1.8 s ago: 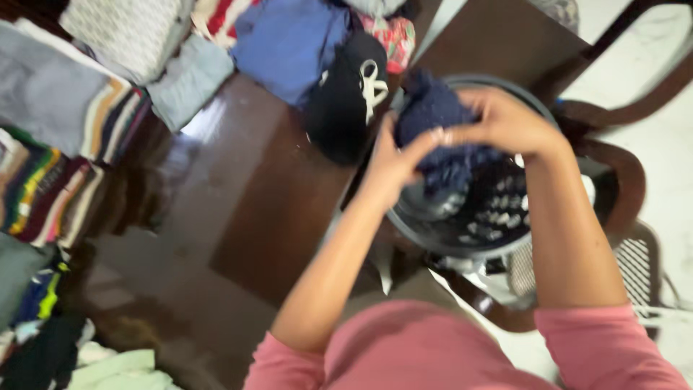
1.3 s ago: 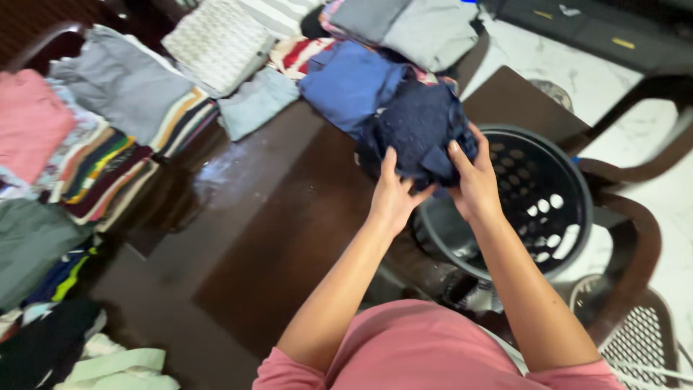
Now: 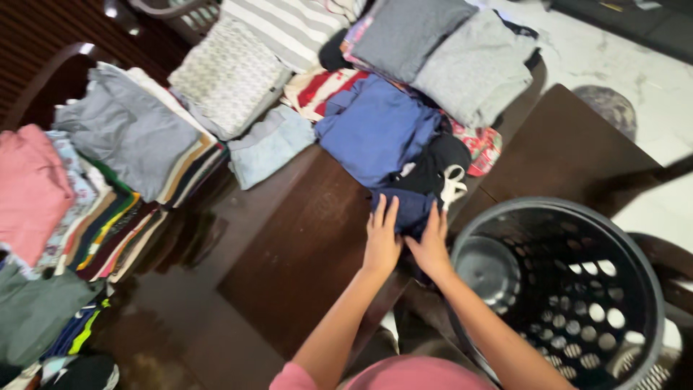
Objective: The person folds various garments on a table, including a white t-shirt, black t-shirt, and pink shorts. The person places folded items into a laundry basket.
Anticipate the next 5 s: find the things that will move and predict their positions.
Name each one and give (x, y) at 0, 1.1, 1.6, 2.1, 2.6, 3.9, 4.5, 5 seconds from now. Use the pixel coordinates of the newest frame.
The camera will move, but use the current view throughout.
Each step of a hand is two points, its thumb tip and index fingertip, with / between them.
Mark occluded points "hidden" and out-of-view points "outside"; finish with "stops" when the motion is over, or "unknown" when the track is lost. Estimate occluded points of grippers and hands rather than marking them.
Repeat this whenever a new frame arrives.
navy blue garment: (403, 211) (451, 30) stops
left hand: (398, 240)/(395, 198) (585, 289)/(618, 256) outside outside outside outside outside outside
right hand: (406, 239)/(439, 203) (593, 278)/(630, 245) outside outside outside outside outside outside

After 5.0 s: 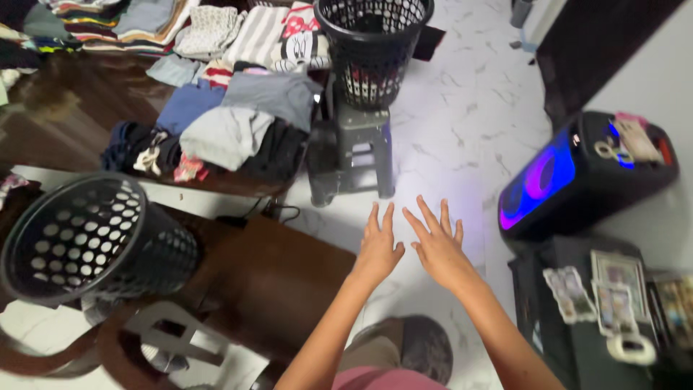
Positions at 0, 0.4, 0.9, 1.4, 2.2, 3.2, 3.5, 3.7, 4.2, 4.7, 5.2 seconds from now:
small light blue folded clothes: (173, 71) (173, 71) (173, 71) (173, 71) (173, 71) (173, 71) (173, 71) (173, 71) (192, 42) (229, 2) outside
left hand: (402, 246)/(389, 201) (426, 137)/(417, 100) (430, 51)/(416, 23) (416, 2)/outside (351, 6)/outside (283, 36)/(270, 33) (244, 29)/(233, 26) (225, 54)/(213, 53) (199, 74)/(187, 82) (225, 29)/(213, 38) (271, 13)/(264, 21)
right hand: (416, 245)/(405, 210) (434, 135)/(423, 106) (434, 49)/(422, 25) outside outside (284, 28)/(274, 23) (251, 27)/(239, 21) (228, 46)/(214, 41) (221, 65)/(210, 60) (233, 22)/(229, 39) (272, 11)/(264, 8)

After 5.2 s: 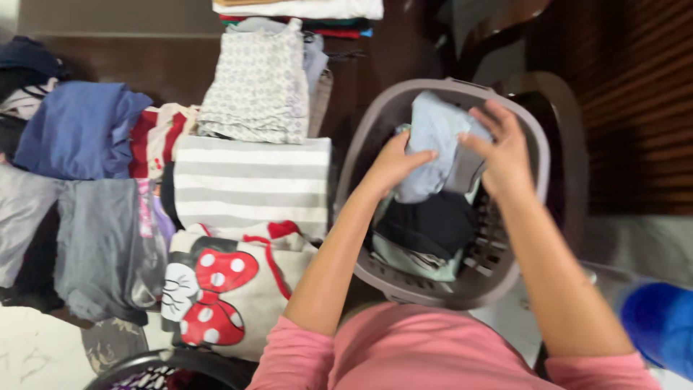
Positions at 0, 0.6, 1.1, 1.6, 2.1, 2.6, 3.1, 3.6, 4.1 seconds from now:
small light blue folded clothes: (442, 146) (443, 181) (440, 199) hidden hidden hidden outside outside hidden
stack of folded tops with gray tank top: (298, 13) (298, 13) (298, 13) (298, 13) outside outside outside outside (471, 93)
left hand: (433, 152)/(427, 133) (437, 211)/(425, 186) (426, 205)/(411, 180) (341, 86)/(326, 77) outside/(306, 24) outside/(316, 15) (365, 36)/(338, 57) (413, 65)/(399, 75) (428, 110)/(397, 96)
right hand: (466, 141)/(490, 105) (452, 166)/(449, 139) (429, 198)/(421, 173) (379, 85)/(376, 87) (388, 12)/(384, 29) (387, 64)/(381, 60) (410, 32)/(393, 30) (432, 56)/(414, 57) (487, 132)/(467, 129)

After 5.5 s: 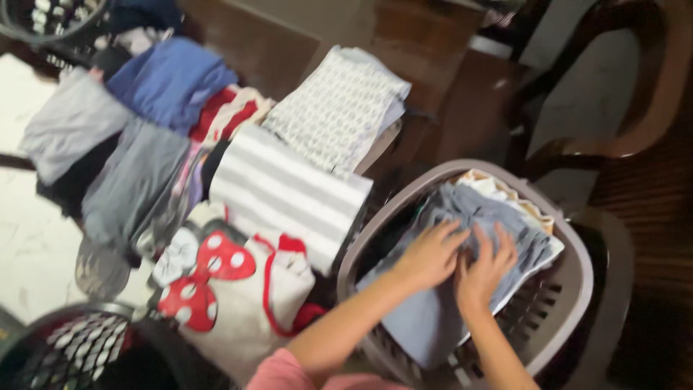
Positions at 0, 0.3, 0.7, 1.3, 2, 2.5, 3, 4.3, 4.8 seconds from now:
stack of folded tops with gray tank top: (460, 265) (454, 231) (454, 231) (454, 231) (454, 231) (454, 231) (454, 231) (454, 231) hidden
white patterned folded clothes stack: (338, 110) (338, 110) (346, 109) (330, 48) (440, 219) (406, 211) (407, 204) hidden hidden
gray and white striped folded cloth: (290, 193) (290, 193) (290, 193) (290, 193) (290, 193) (290, 193) (250, 139) (405, 256) (396, 260)
left hand: (454, 256)/(464, 230) (365, 143)/(365, 121) (318, 117)/(284, 106) (296, 62)/(281, 45) (400, 202)/(382, 166) (384, 215)/(390, 185) (271, 156)/(246, 158) (381, 234)/(380, 192) (395, 248)/(409, 222)
right hand: (460, 243)/(472, 221) (382, 143)/(397, 133) (359, 131)/(385, 144) (356, 92)/(388, 75) (460, 241)/(506, 223) (390, 204)/(403, 176) (281, 132)/(296, 96) (416, 273)/(464, 272) (401, 242)/(420, 223)

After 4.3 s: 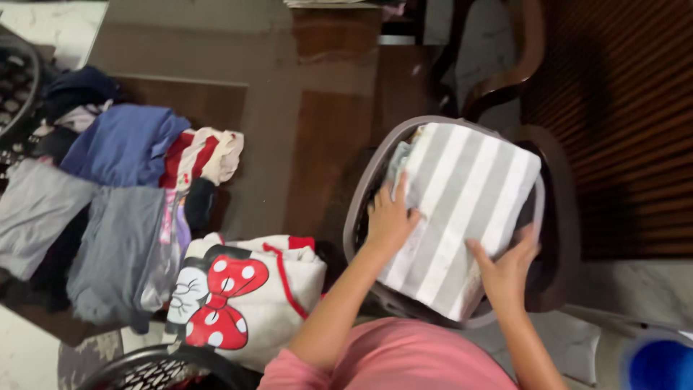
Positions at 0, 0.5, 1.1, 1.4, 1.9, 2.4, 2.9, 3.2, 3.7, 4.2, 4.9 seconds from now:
gray and white striped folded cloth: (460, 217) (458, 224) (417, 260) outside stops
left hand: (421, 210)/(405, 169) (440, 219)/(445, 187) (432, 240)/(425, 204) (420, 274)/(412, 239) (387, 321)/(379, 286) (326, 357)/(316, 330) (317, 344)/(307, 317) (304, 341)/(281, 307) (212, 332)/(185, 301) (163, 298)/(145, 272) (250, 195)/(243, 169)
right hand: (471, 235)/(520, 219) (442, 211)/(456, 185) (432, 211)/(434, 178) (435, 229)/(441, 196) (387, 290)/(378, 268) (351, 309)/(337, 291) (342, 315)/(332, 289) (309, 335)/(288, 300) (214, 331)/(188, 296) (181, 288)/(167, 260) (259, 189)/(268, 164)

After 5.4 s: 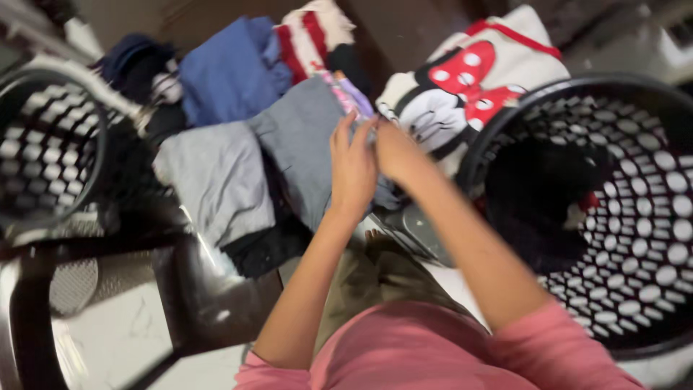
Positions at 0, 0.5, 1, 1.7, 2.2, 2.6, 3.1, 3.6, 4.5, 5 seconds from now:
black garment: (541, 200) (576, 216) (534, 220) (510, 225) stops
red Coca-Cola t-shirt: hidden hidden hidden outside outside outside (546, 154) (538, 142) (579, 148) (535, 226)
tan folded garment: hidden hidden hidden hidden hidden (537, 180) (515, 185) (503, 187) (646, 199) (452, 179)
left hand: (367, 149)/(373, 115) (588, 177)/(625, 153) (519, 174)/(551, 164) (503, 193)/(491, 171) (498, 191)/(506, 170) (565, 133)/(568, 72) (563, 109)/(560, 86) (460, 130)/(461, 129) (447, 123)/(456, 126) (451, 151)/(453, 130)
right hand: (386, 144)/(385, 127) (556, 195)/(599, 176) (485, 209)/(483, 200) (511, 199)/(539, 172) (531, 202)/(532, 186) (674, 141)/outside (584, 137)/(588, 126) (517, 194)/(541, 169) (681, 151)/(639, 98) (568, 91)/(570, 70)

